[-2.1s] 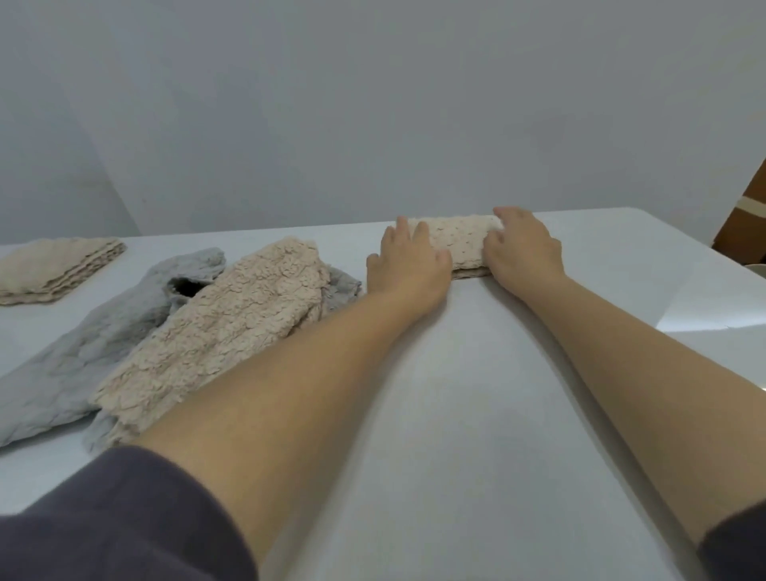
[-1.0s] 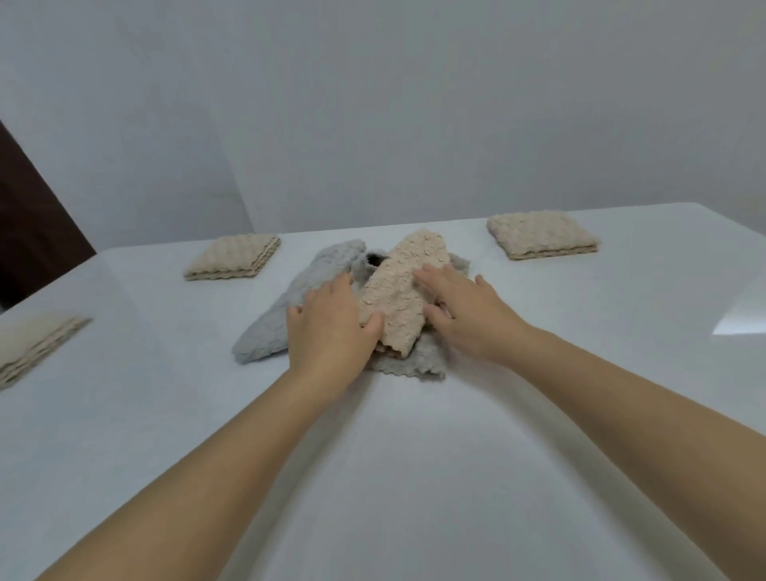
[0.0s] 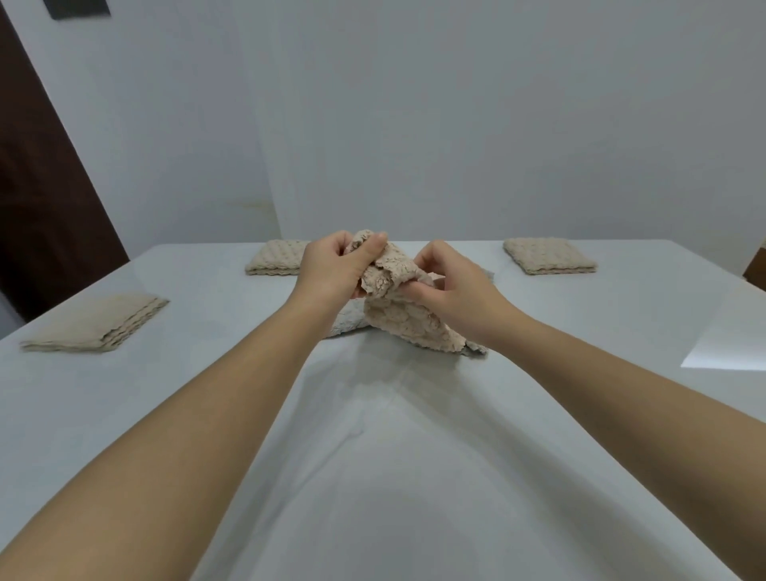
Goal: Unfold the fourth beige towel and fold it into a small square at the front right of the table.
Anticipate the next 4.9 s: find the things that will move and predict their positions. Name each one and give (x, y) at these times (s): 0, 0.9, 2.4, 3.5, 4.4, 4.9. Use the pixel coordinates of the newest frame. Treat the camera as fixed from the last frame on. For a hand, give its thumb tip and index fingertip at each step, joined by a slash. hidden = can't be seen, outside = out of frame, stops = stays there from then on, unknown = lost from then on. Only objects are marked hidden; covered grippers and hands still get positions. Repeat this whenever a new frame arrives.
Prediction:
beige textured towel: (405, 300) (407, 322) (416, 443) (434, 450) (434, 445) (422, 447)
left hand: (385, 234)/(371, 249) (338, 282)/(314, 304) (306, 451)/(276, 402) (407, 393)/(389, 354) (397, 376)/(383, 336) (357, 413)/(338, 371)
right hand: (397, 285)/(411, 280) (474, 187)/(471, 230) (418, 428)/(424, 382) (458, 340)/(467, 329) (444, 389)/(447, 354) (446, 386)/(448, 354)

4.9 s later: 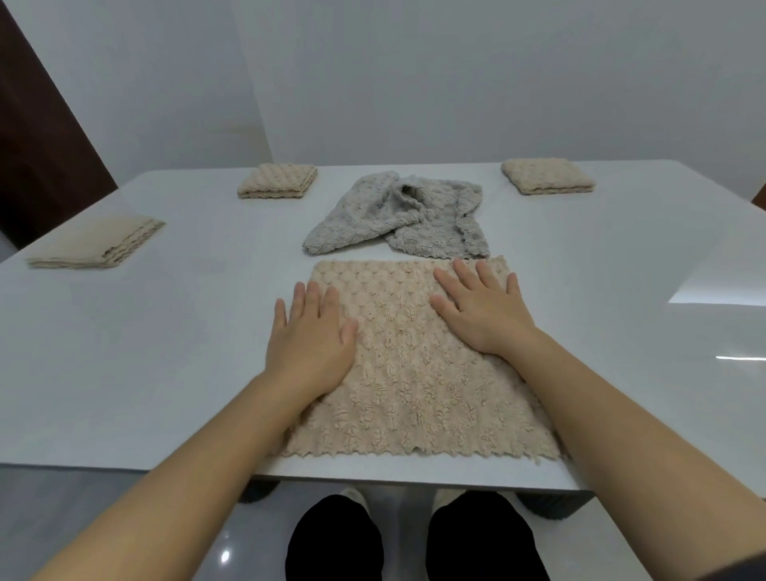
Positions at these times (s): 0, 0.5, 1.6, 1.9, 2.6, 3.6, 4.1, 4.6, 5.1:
beige textured towel: (410, 347) (413, 347) (404, 347) (406, 348) (416, 348) (408, 349) (406, 369) (414, 374) (416, 345)
left hand: (349, 313)/(331, 279) (374, 363)/(356, 312) (340, 370)/(331, 321) (318, 342)/(312, 298) (377, 284)/(363, 258) (346, 396)/(354, 338) (349, 477)/(355, 381) (300, 456)/(333, 429) (305, 324)/(291, 347)
right hand: (433, 292)/(437, 265) (433, 293)/(437, 266) (459, 371)/(466, 324) (492, 333)/(500, 294) (447, 281)/(453, 260) (436, 310)/(447, 272) (479, 458)/(470, 363) (536, 476)/(502, 431) (519, 323)/(547, 347)

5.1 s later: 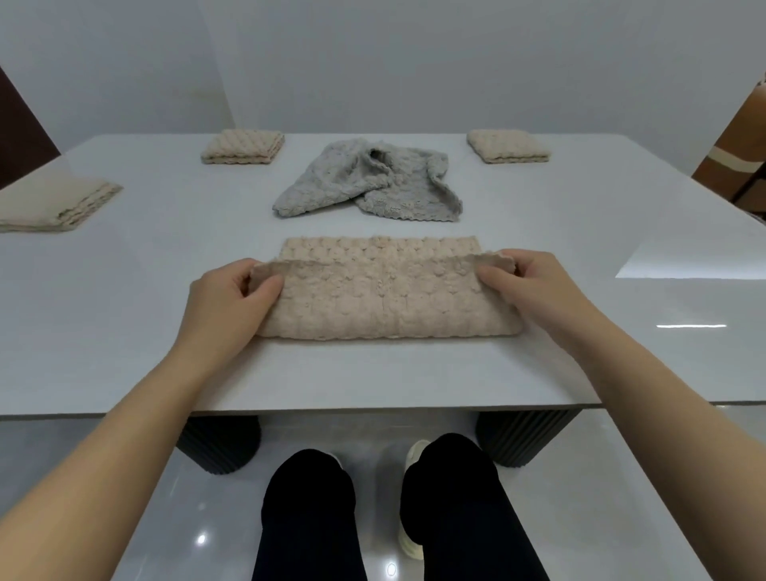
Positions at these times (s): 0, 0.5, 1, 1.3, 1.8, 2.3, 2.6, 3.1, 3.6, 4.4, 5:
beige textured towel: (385, 294) (383, 274) (381, 302) (374, 285) (371, 285) (381, 273) stops
left hand: (279, 276)/(266, 299) (293, 250)/(275, 267) (270, 277)/(284, 285) (271, 257)/(264, 276) (276, 249)/(273, 241) (295, 226)/(291, 228) (295, 223)/(292, 216) (385, 248)/(382, 216) (343, 264)/(333, 231) (342, 264)/(333, 232) (413, 255)/(407, 220)
right hand: (478, 271)/(503, 291) (471, 240)/(494, 246) (481, 266)/(497, 286) (458, 237)/(476, 246) (448, 241)/(454, 239) (469, 227)/(470, 227) (469, 233)/(470, 232) (464, 232)/(463, 217) (486, 234)/(480, 220) (415, 254)/(427, 230) (428, 254)/(445, 229)

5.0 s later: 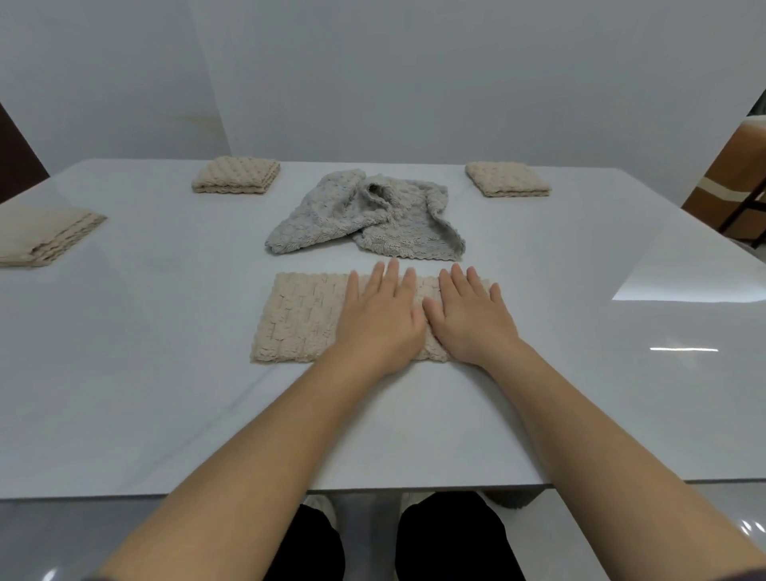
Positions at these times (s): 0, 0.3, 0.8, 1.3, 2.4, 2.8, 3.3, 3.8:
left hand: (414, 300)/(407, 261) (388, 288)/(377, 253) (350, 300)/(333, 267) (350, 300)/(333, 267) (335, 299)/(318, 267) (329, 304)/(313, 270) (330, 301)/(312, 269) (259, 304)/(249, 313)
right hand: (429, 297)/(446, 269) (429, 297)/(445, 268) (423, 289)/(434, 255) (399, 300)/(406, 267) (416, 303)/(426, 270) (365, 303)/(369, 267) (437, 302)/(445, 273) (381, 303)/(388, 269)

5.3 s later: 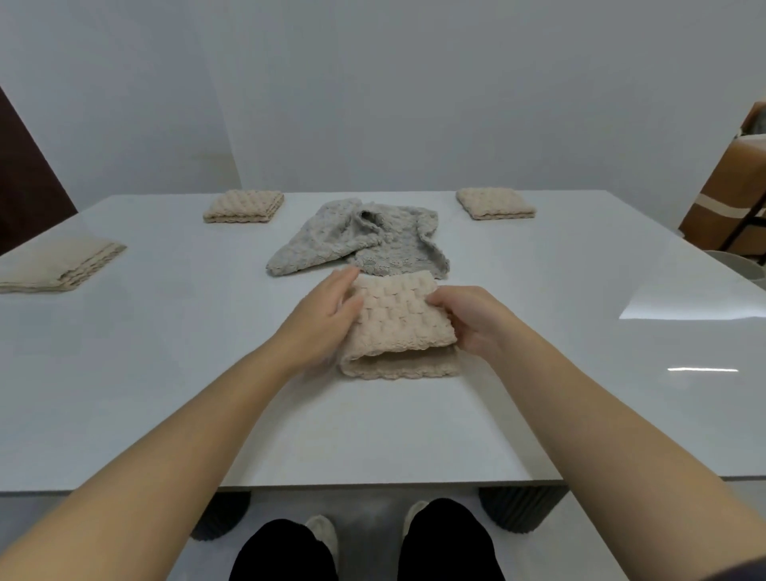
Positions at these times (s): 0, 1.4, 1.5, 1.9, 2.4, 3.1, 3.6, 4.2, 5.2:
beige textured towel: (399, 323) (395, 359) stops
left hand: (359, 294)/(361, 265) (338, 333)/(346, 319) (347, 339)/(354, 319) (347, 350)/(360, 330) (333, 346)/(336, 332) (376, 307)/(380, 277) (387, 327)/(386, 297) (384, 328)/(386, 303) (386, 327)/(389, 303)
right hand: (425, 305)/(420, 301) (387, 311)/(398, 300) (387, 311)/(399, 303) (388, 311)/(397, 299) (386, 313)/(397, 297) (398, 291)/(392, 267) (460, 319)/(451, 318) (409, 365)/(399, 366) (409, 388)/(400, 365)

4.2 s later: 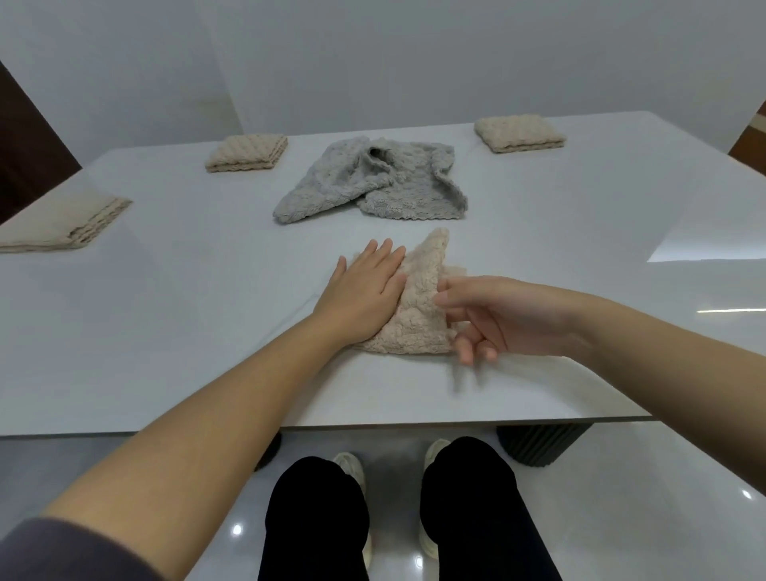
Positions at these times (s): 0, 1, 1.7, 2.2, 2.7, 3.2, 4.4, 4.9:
beige textured towel: (407, 305) (411, 306) (404, 306) (398, 298) (384, 291) stops
left hand: (400, 269)/(402, 244) (403, 269)/(406, 244) (382, 278)/(362, 239) (382, 278)/(362, 233) (334, 273)/(317, 245) (367, 269)/(357, 237) (366, 273)/(352, 240) (369, 273)/(367, 242)
right hand: (427, 305)/(417, 307) (429, 329)/(419, 306) (402, 268)/(399, 232) (404, 272)/(417, 245) (416, 273)/(432, 265) (389, 265)/(402, 232) (387, 267)/(398, 237) (387, 268)/(384, 236)

